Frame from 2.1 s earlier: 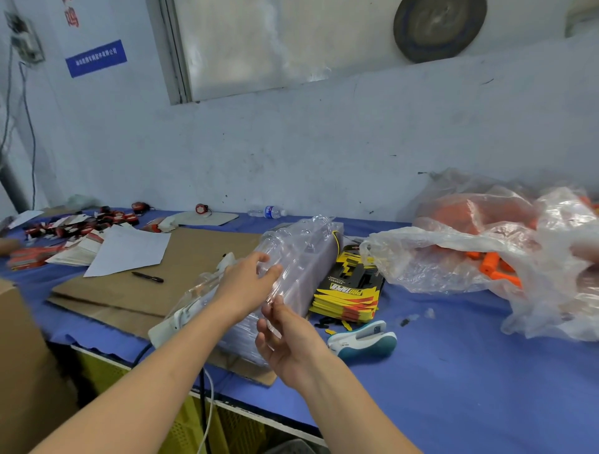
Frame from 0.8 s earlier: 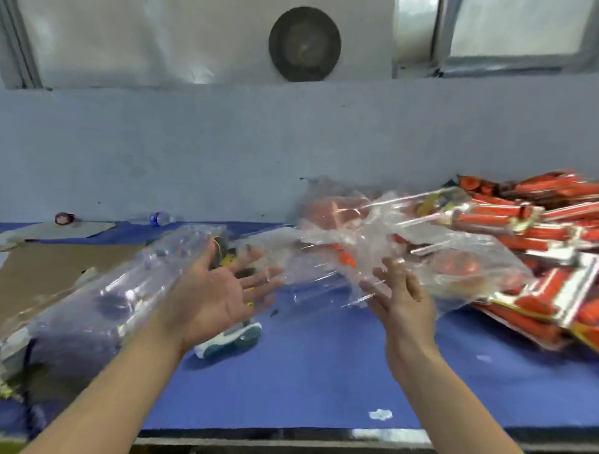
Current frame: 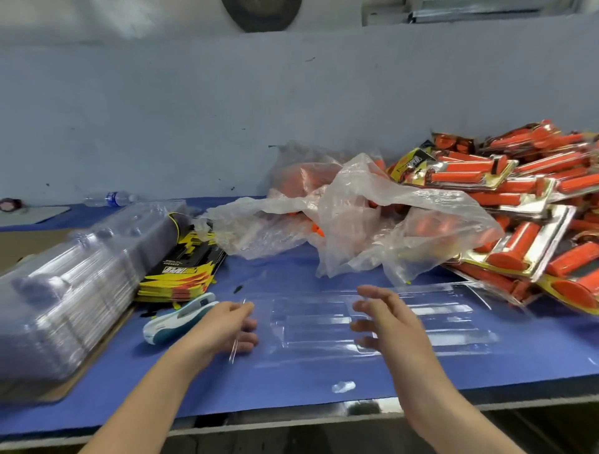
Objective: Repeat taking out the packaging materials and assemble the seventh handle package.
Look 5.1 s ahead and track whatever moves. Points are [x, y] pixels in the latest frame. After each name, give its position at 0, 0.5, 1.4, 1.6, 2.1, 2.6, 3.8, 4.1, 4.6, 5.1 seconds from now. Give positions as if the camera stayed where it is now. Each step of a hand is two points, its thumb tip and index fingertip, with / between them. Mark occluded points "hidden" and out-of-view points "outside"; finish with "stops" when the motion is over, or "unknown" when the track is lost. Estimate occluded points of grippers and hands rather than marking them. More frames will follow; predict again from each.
clear plastic clamshell pack: [360, 325] [383, 332] stops
black and yellow backing card: [185, 262] [185, 262] [192, 254] [195, 256] [189, 252] [123, 234] [294, 316] [300, 327] [308, 323] [310, 321]
left hand: [252, 305]/[249, 314] [207, 276]/[197, 268] [203, 268]/[195, 271] [212, 266]/[195, 276] [185, 235]/[177, 252] [69, 212]/[72, 229] [253, 261]/[244, 273] [256, 273]/[241, 269] [322, 340]/[318, 295] [357, 342]/[357, 303]
right hand: [362, 302]/[354, 292] [305, 279]/[298, 267] [308, 267]/[301, 257] [301, 269]/[294, 258] [199, 277]/[200, 249] [169, 283]/[182, 289] [364, 274]/[359, 262] [361, 284]/[354, 273] [373, 283]/[358, 275] [373, 288]/[361, 287]

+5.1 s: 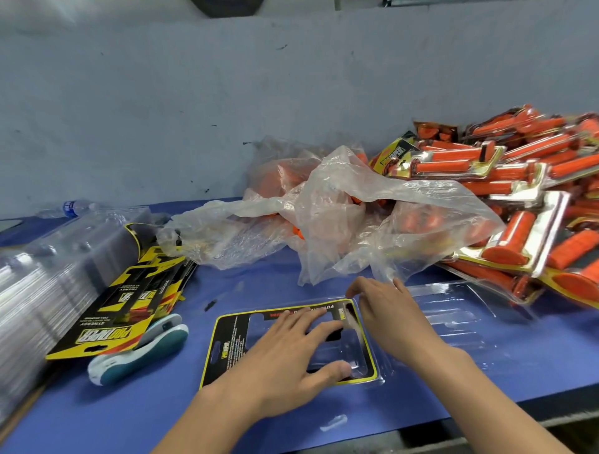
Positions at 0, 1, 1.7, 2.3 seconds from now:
left hand: [348, 366]/[345, 316] [222, 330]/[229, 317] [214, 337]/[217, 316] [241, 288]/[248, 276]
right hand: [363, 295]/[349, 295] [358, 296]/[348, 303] [357, 288]/[349, 279] [369, 257]/[358, 245]

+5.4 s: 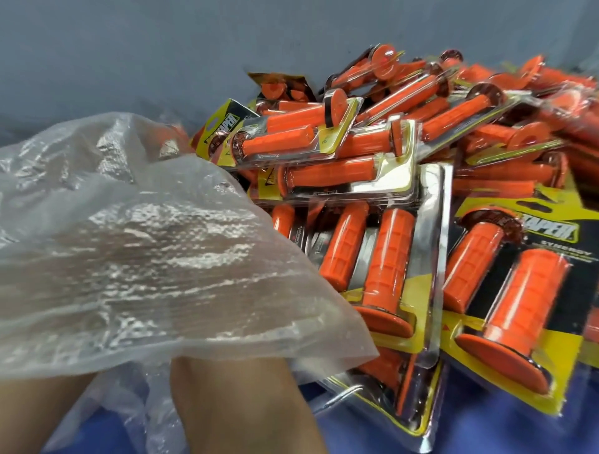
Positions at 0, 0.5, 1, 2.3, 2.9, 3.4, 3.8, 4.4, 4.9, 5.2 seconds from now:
orange handlebar grip: hidden hidden [135, 284] hidden hidden hidden outside outside outside outside

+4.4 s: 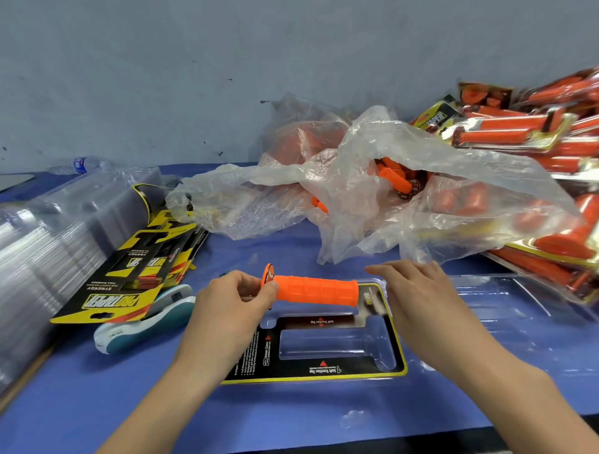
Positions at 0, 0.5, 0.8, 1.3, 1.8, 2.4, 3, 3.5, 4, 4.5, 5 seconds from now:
orange handlebar grip: [312, 290] [312, 300] stops
orange handlebar grip: hidden hidden hidden hidden hidden hidden hidden hidden [311, 207] [292, 172] [348, 202]
left hand: [274, 278]/[266, 292] [277, 289]/[271, 301] [276, 293]/[264, 312] [227, 276]/[230, 283] [271, 301]/[259, 311] [247, 278]/[238, 296] [230, 230]/[238, 235] [262, 225]/[263, 225] [255, 229]/[259, 235] [282, 193]/[287, 211] [296, 195]/[295, 207]
right hand: [388, 287]/[365, 258] [383, 295]/[363, 274] [383, 300]/[361, 280] [384, 295]/[363, 282] [381, 291]/[363, 285] [382, 275]/[363, 271] [267, 229]/[253, 229] [304, 204]/[307, 201] [308, 217]/[308, 209] [294, 177]/[283, 151] [359, 208]/[378, 180]

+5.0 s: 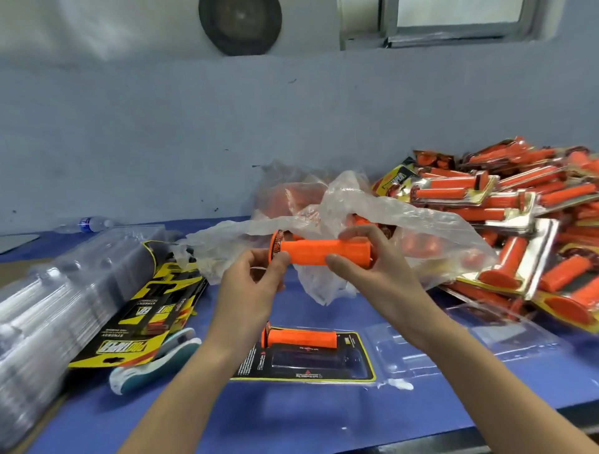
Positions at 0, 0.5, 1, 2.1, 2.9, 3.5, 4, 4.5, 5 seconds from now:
clear plastic clamshell pack: [376, 354] [376, 354] [376, 354] [376, 354] [376, 354] [376, 354] [372, 354] [367, 345] [356, 343]
black and yellow backing card: [299, 356] [299, 356] [299, 356] [299, 356] [299, 356] [299, 356] [291, 362] [290, 359] [281, 357]
orange handlebar grip: [299, 338] [299, 338] [299, 338] [299, 338] [299, 338] [299, 338] [294, 340] [292, 336] [283, 335]
orange handlebar grip: [321, 252] [327, 300] [297, 300] [323, 310] [330, 349] [327, 368] [314, 371] [314, 365] [304, 365]
left hand: [284, 249]/[283, 257] [309, 310]/[303, 303] [261, 287]/[257, 301] [329, 323]/[331, 300] [329, 349]/[336, 328] [333, 361]/[335, 343] [220, 344]/[218, 355] [210, 357]/[210, 373] [206, 353]/[202, 372]
right hand: [328, 256]/[339, 236] [331, 320]/[325, 291] [343, 323]/[343, 283] [342, 303]/[346, 296] [368, 345]/[361, 327] [368, 344]/[358, 329] [379, 337]/[367, 324] [421, 384]/[437, 386] [416, 376]/[417, 376]

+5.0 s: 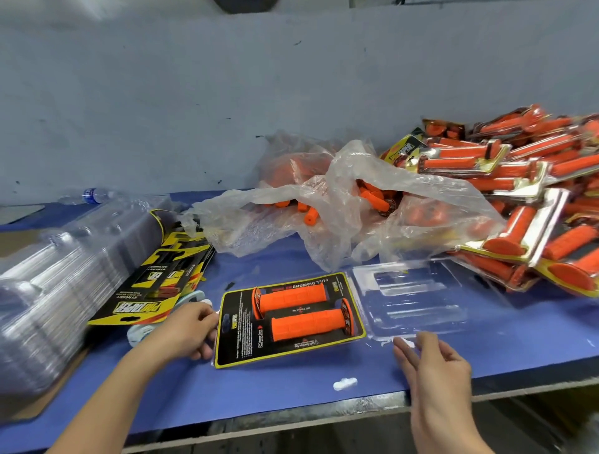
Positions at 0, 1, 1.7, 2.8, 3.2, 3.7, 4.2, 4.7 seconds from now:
clear plastic clamshell pack: [360, 307] [285, 301] [303, 305] [298, 304] [306, 302] [298, 301] [297, 300] [304, 305]
black and yellow backing card: [288, 319] [285, 306] [302, 308] [294, 308] [305, 307] [299, 303] [298, 303] [302, 307]
orange handlebar grip: [290, 299] [296, 293] [306, 294] [304, 294] [318, 294] [313, 296] stops
orange handlebar grip: [312, 324] [310, 314] [325, 316] [303, 324] [297, 319] [291, 316] [291, 317] [298, 323]
left hand: [217, 313]/[215, 330] [225, 275]/[228, 282] [289, 327]/[277, 335] [287, 343]/[295, 347] [260, 333]/[284, 328] [303, 350]/[297, 355] [315, 354]/[279, 357] [313, 360]/[304, 362]
right hand: [419, 333]/[420, 334] [370, 338]/[347, 332] [363, 320]/[370, 329] [330, 354]/[337, 354] [325, 347]/[328, 345] [312, 352]/[317, 349] [319, 342]/[321, 348] [323, 362]/[322, 365]

